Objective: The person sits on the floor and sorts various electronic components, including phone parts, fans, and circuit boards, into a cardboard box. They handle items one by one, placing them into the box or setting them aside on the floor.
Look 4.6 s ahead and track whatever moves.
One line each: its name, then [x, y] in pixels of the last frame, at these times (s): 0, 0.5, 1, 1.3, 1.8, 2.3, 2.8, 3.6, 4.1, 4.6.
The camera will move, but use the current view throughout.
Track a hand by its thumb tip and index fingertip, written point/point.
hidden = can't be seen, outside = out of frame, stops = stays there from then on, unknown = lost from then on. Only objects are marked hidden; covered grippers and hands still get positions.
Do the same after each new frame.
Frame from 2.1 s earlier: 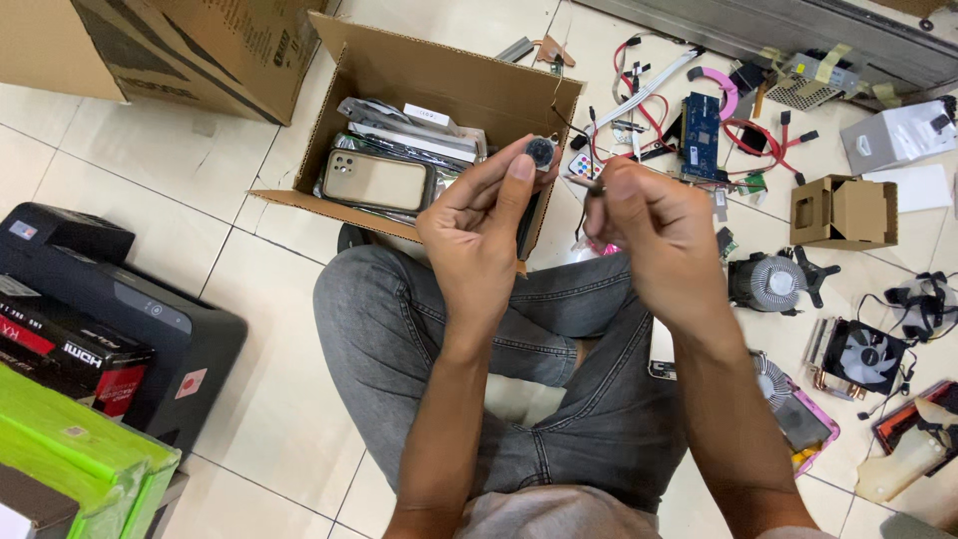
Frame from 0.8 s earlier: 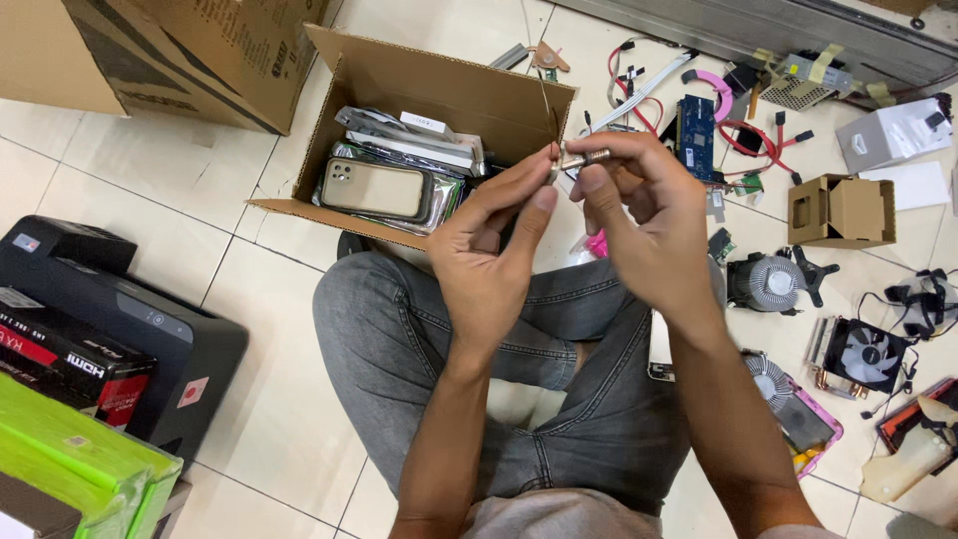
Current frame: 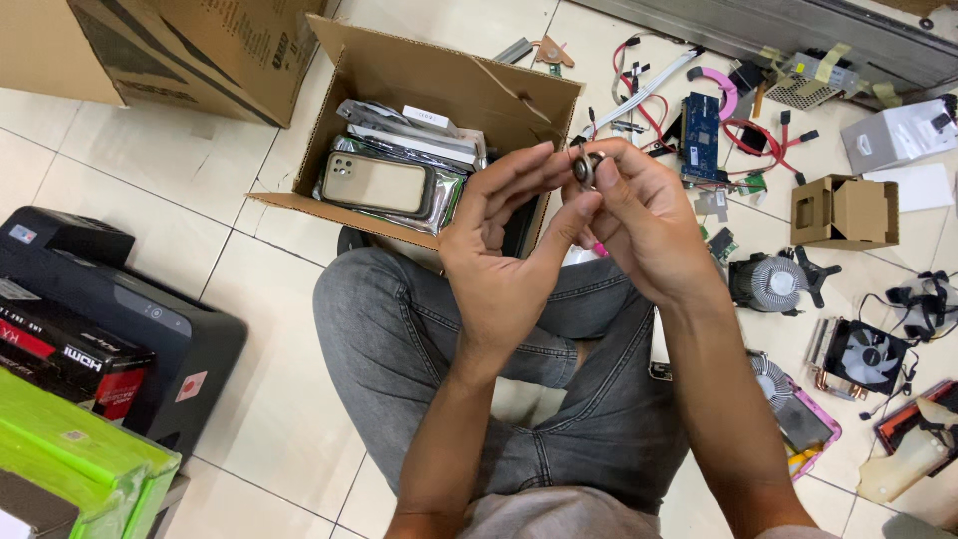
small round metal part with thin wire: [585, 168] [502, 176] [473, 135] [494, 94] [746, 193] [940, 456] hidden hidden hidden hidden
blue graphics card: [700, 136] [700, 136] [700, 136] [700, 136] [700, 136] [700, 136] [700, 136] [700, 136] [716, 129] [733, 152]
left hand: [591, 206]/[547, 157] [491, 188]/[501, 169] [443, 146]/[454, 125] [441, 122]/[477, 103] [688, 226]/[706, 208] [913, 478]/[894, 436] [926, 473]/[904, 439] [809, 251]/[779, 227] [722, 161]/[689, 135] [721, 216]/[718, 161]
right hand: [604, 173]/[579, 169] [515, 180]/[503, 125] [479, 147]/[478, 148] [491, 125]/[487, 132] [742, 218]/[707, 205] [934, 443]/[940, 445] outside [846, 273]/[856, 263] [715, 143]/[734, 136] [726, 173]/[736, 155]

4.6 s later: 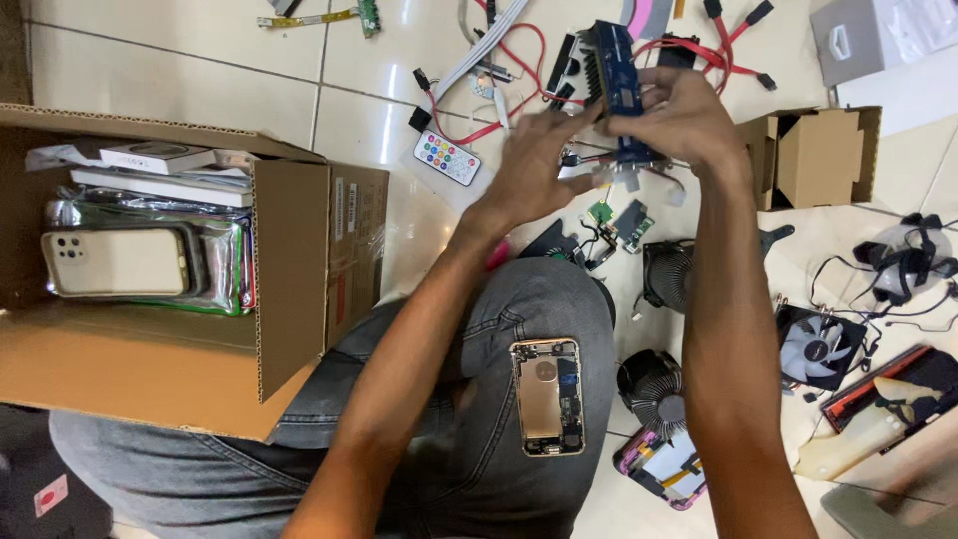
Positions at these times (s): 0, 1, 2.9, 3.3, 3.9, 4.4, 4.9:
blue graphics card: [618, 87] [763, 93] hidden outside outside stops
small black and silver metal piece: hidden hidden [423, 139] [440, 164] [726, 276] outside outside
left hand: [608, 189]/[598, 107] [552, 75]/[557, 66] [422, 116]/[432, 106] [431, 145]/[439, 126] [749, 283]/[736, 229] [858, 424]/[818, 352] [815, 341]/[780, 275]
right hand: [602, 131]/[628, 87] [766, 123]/[782, 106] unknown

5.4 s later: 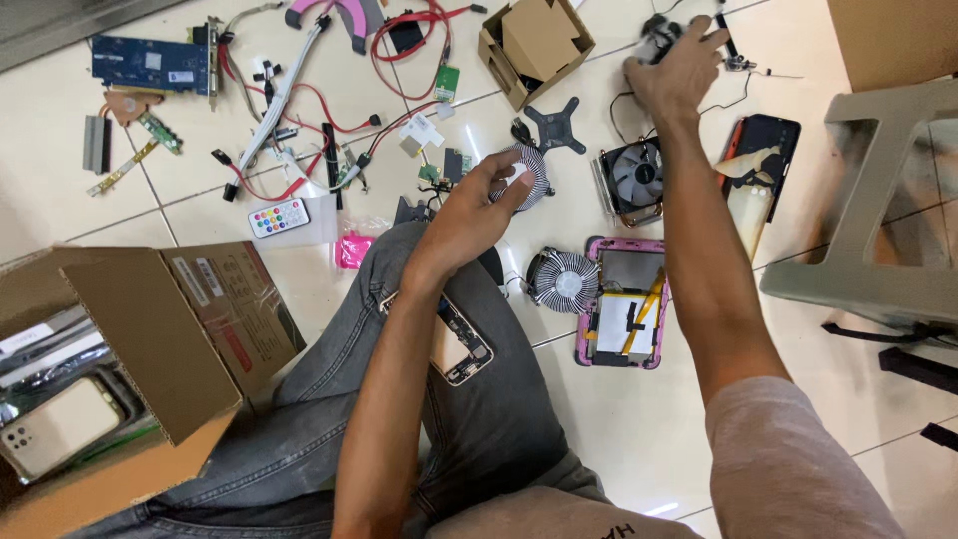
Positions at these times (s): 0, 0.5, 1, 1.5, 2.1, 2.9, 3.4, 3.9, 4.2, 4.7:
translucent fan with black frame and cable: [660, 45] [551, 148] [478, 171] [479, 137] [485, 122] [574, 85] [752, 98] [652, 164] [755, 202] [741, 245]
left hand: [530, 181]/[522, 159] [583, 128]/[544, 132] [454, 133]/[482, 121] [442, 121]/[483, 98] [476, 120]/[485, 99] [599, 292]/[598, 225] [574, 160]/[603, 175] [648, 203]/[667, 215] [594, 233]/[608, 168] [532, 229]/[543, 158]
right hand: [622, 59]/[701, 19] [539, 185]/[588, 110] [569, 192]/[559, 159] [538, 236]/[564, 144] [658, 152]/[609, 123] [617, 78]/[589, 75] [865, 114]/[789, 79] [676, 177]/[622, 214] [801, 235]/[729, 246] [785, 290]/[764, 290]

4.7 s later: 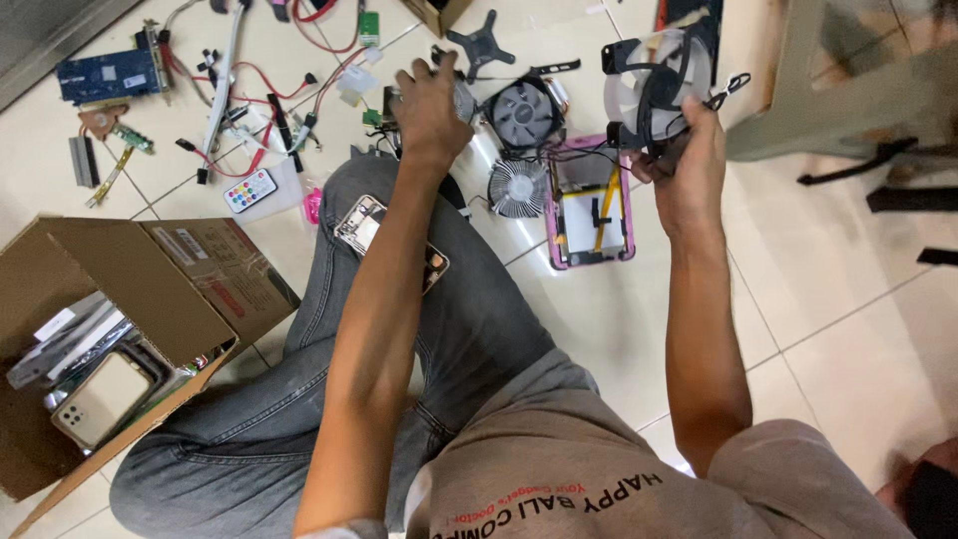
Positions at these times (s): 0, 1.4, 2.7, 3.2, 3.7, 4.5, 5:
translucent fan with black frame and cable: [657, 87] [679, 216] [689, 210] [689, 210] [689, 210] [689, 210] hidden
round finned CPU cooler: [449, 102] [627, 308] [607, 307] stops
square fan cooler with copper heat pipes: [525, 114] [525, 114] [491, 124] [500, 175] [513, 189] [515, 196] [515, 196]
black X-shaped bracket: [481, 46] [481, 46] [481, 46] [481, 46] [482, 57] [562, 125] hidden
small coiled black cable: hidden hidden hidden [444, 72] [444, 72] [477, 99] [596, 158]
left hand: [463, 130]/[452, 53] [613, 333]/[652, 285] [536, 175]/[459, 123] [507, 166]/[474, 144] [498, 128]/[460, 107] [494, 141]/[500, 126] [598, 186]/[608, 178]
right hand: [689, 106]/[675, 115] [706, 220]/[708, 217] [508, 161]/[513, 92] [519, 216]/[510, 163] [480, 72]/[472, 34] [553, 119]/[560, 93] [646, 173]/[662, 158]

